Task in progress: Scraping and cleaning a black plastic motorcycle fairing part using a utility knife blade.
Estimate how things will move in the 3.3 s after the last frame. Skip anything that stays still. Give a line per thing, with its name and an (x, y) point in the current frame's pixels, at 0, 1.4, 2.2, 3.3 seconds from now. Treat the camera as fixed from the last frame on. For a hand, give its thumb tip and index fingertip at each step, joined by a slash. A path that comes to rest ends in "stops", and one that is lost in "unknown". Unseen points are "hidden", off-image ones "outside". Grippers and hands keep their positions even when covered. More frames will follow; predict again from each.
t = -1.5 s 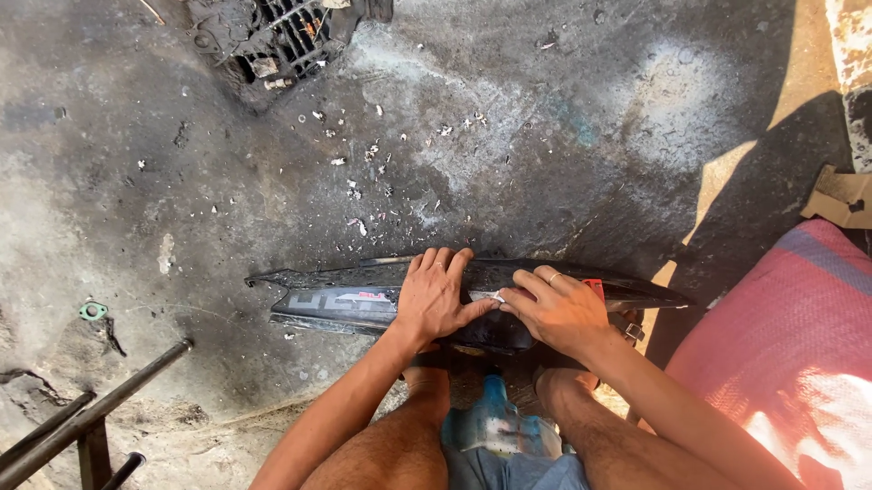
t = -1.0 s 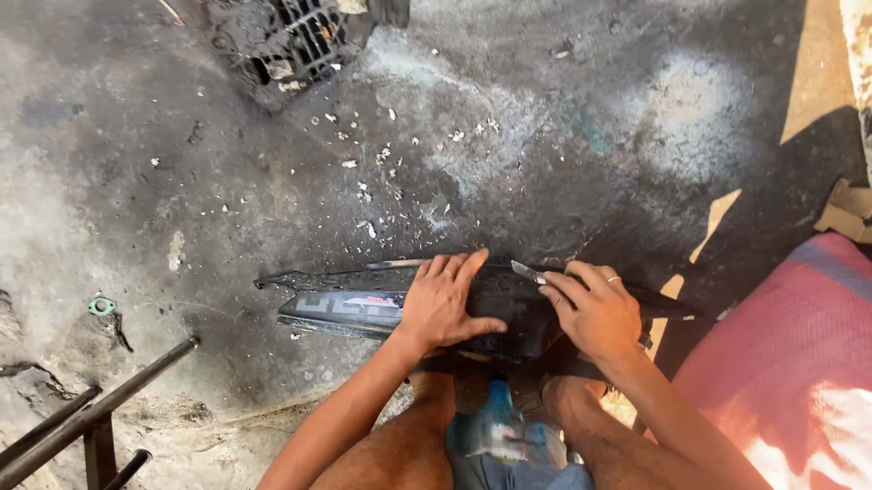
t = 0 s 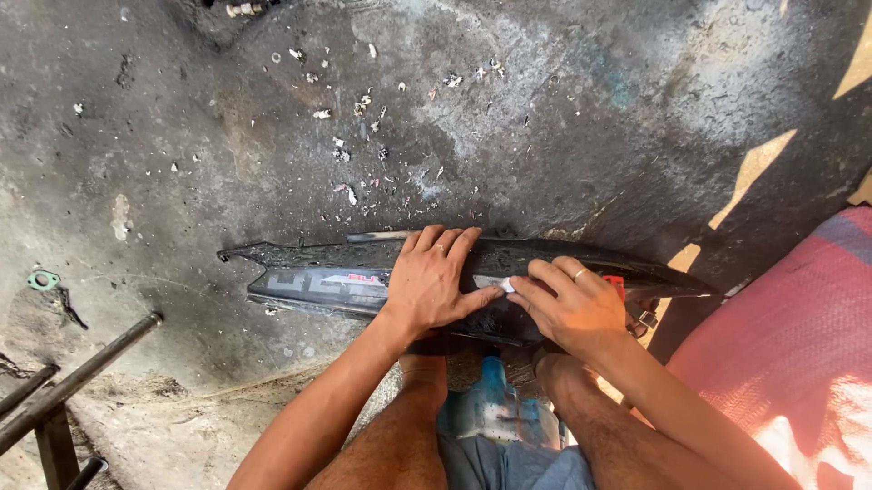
red utility knife: (529, 286) (536, 292) (538, 293) (554, 273)
right hand: (514, 287)/(515, 279) (524, 294)/(527, 288) (532, 294)/(534, 288) (547, 276)/(550, 273)

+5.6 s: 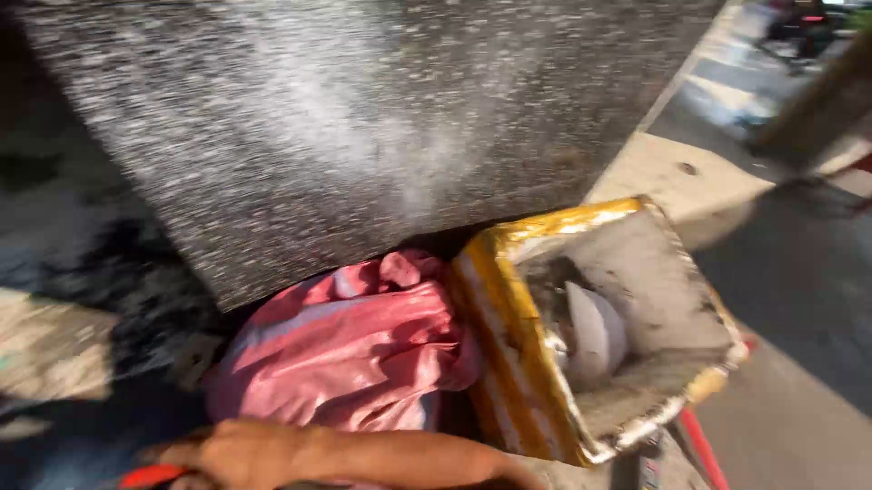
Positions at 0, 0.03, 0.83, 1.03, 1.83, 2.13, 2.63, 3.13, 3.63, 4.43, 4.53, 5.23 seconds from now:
black plastic motorcycle fairing: hidden hidden (165, 448) (178, 450) outside outside outside outside outside outside stops
red utility knife: (153, 476) (182, 454) (141, 433) (135, 392) (308, 450) (331, 437) (335, 444) outside outside outside outside outside
right hand: (188, 488)/(151, 457) (224, 468)/(178, 438) (143, 467)/(157, 411) (134, 430)/(153, 377) (299, 474)/(315, 481) (324, 448)/(334, 462) (331, 440)/(333, 447) outside outside outside outside outside

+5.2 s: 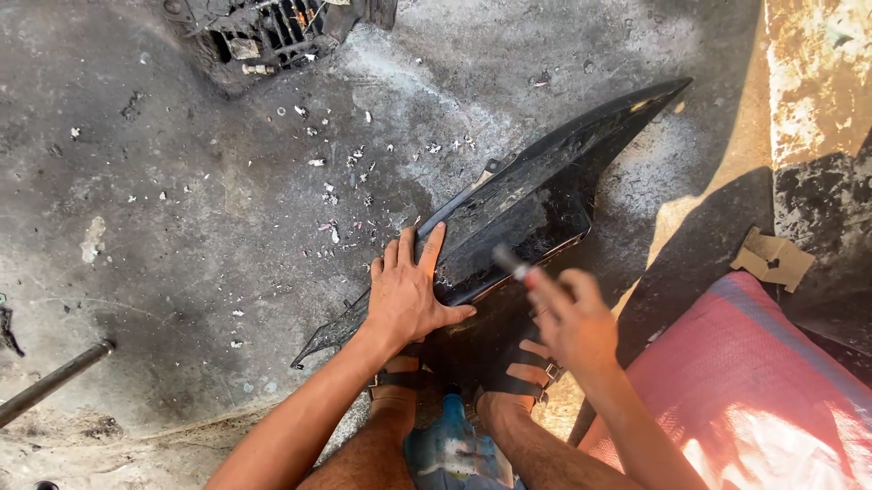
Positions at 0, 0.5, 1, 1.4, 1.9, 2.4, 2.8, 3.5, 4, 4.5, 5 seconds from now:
black plastic motorcycle fairing: (490, 231) (494, 231) (495, 230) (489, 231) (491, 232) (493, 232) (489, 232) (500, 254) (507, 263) (501, 268) (504, 262)
red utility knife: (529, 276) (520, 280) (521, 272) (535, 259) (502, 280) (518, 269) (576, 236) (580, 246) (572, 243) (546, 264) (493, 296)
left hand: (470, 315)/(437, 222) (473, 314)/(427, 223) (476, 316)/(424, 226) (475, 316)/(422, 226) (474, 317)/(421, 227) (476, 319)/(422, 228) (474, 319)/(423, 228) (460, 277)/(455, 245) (453, 261)/(450, 258) (456, 248)/(451, 247) (449, 309)/(436, 252)
right hand: (537, 292)/(536, 271) (532, 286)/(529, 267) (539, 278)/(536, 257) (532, 279)/(526, 257) (507, 294)/(503, 276) (538, 275)/(538, 255) (557, 256)/(562, 234) (569, 257)/(585, 233) (561, 251)/(575, 229) (536, 276)/(546, 250) (500, 314)/(496, 288)

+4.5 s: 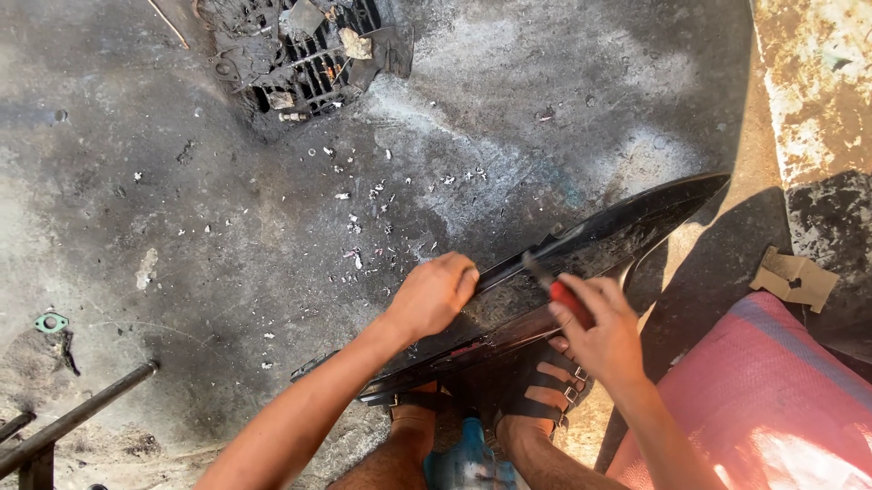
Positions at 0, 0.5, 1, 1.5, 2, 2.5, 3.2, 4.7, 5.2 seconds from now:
black plastic motorcycle fairing: (515, 297) (518, 291) (516, 292) (517, 290) (518, 286) (518, 286) (505, 273) (505, 264) (505, 263)
red utility knife: (560, 293) (508, 323) (520, 308) (513, 316) (599, 285) (602, 296) (543, 273) (570, 240) (545, 255)
left hand: (471, 278)/(467, 277) (465, 336)/(453, 281) (470, 338)/(453, 285) (469, 337)/(454, 285) (471, 331)/(450, 283) (465, 305)/(448, 289) (495, 305)/(468, 241) (505, 297)/(465, 246) (502, 299)/(464, 247)
right hand: (550, 304)/(559, 278) (515, 341)/(511, 315) (525, 331)/(520, 307) (533, 324)/(529, 295) (592, 300)/(598, 280) (603, 303)/(608, 282) (543, 282)/(548, 266) (558, 254)/(559, 246) (546, 259)/(550, 249)

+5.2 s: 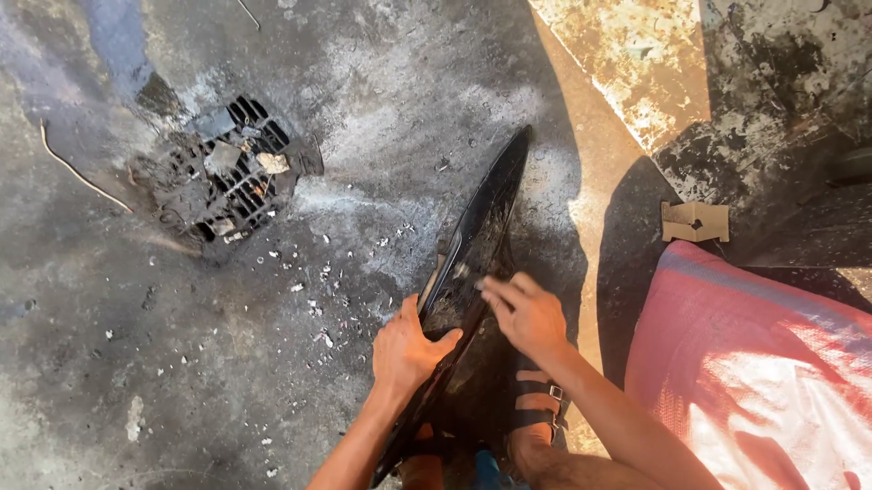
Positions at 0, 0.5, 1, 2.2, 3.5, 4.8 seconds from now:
black plastic motorcycle fairing: (455, 302) (453, 298) (448, 303) (437, 299) (448, 313) (443, 324)
red utility knife: (486, 284) (488, 282) (476, 287) (469, 281) (502, 292) (482, 321)
left hand: (461, 334)/(417, 300) (461, 335)/(417, 302) (455, 330)/(410, 300) (451, 329)/(405, 303) (437, 340)/(407, 322) (452, 351)/(418, 289)
right hand: (488, 287)/(489, 278) (489, 283)/(489, 273) (476, 292)/(473, 281) (478, 273)/(479, 270) (498, 294)/(492, 280) (478, 329)/(476, 314)

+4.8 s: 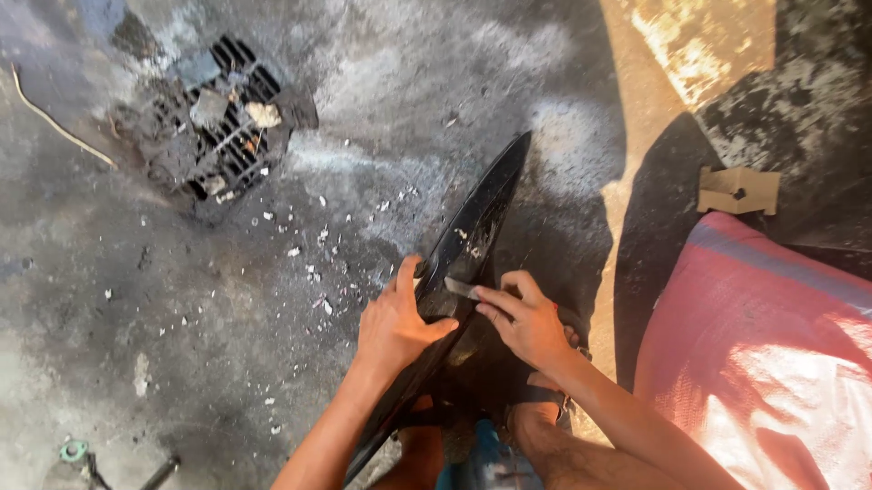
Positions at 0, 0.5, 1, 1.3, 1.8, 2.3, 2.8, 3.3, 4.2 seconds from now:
black plastic motorcycle fairing: (443, 299) (433, 310) (436, 312) (437, 312) (438, 309) (436, 312) (430, 308) stops
red utility knife: (485, 297) (467, 312) (469, 311) (470, 308) (469, 303) (473, 307) (472, 293) (470, 298) (476, 286)
left hand: (452, 328)/(417, 261) (449, 316)/(420, 258) (452, 317)/(420, 262) (453, 315)/(419, 263) (453, 313)/(415, 266) (452, 310)/(414, 271) (454, 301)/(410, 273) (452, 322)/(408, 272) (453, 319)/(404, 271)
right hand: (481, 305)/(479, 289) (464, 321)/(456, 311) (467, 318)/(457, 307) (467, 318)/(459, 308) (467, 313)/(460, 303) (470, 311)/(460, 301) (473, 301)/(466, 293) (466, 306)/(460, 299) (476, 290)/(472, 281)

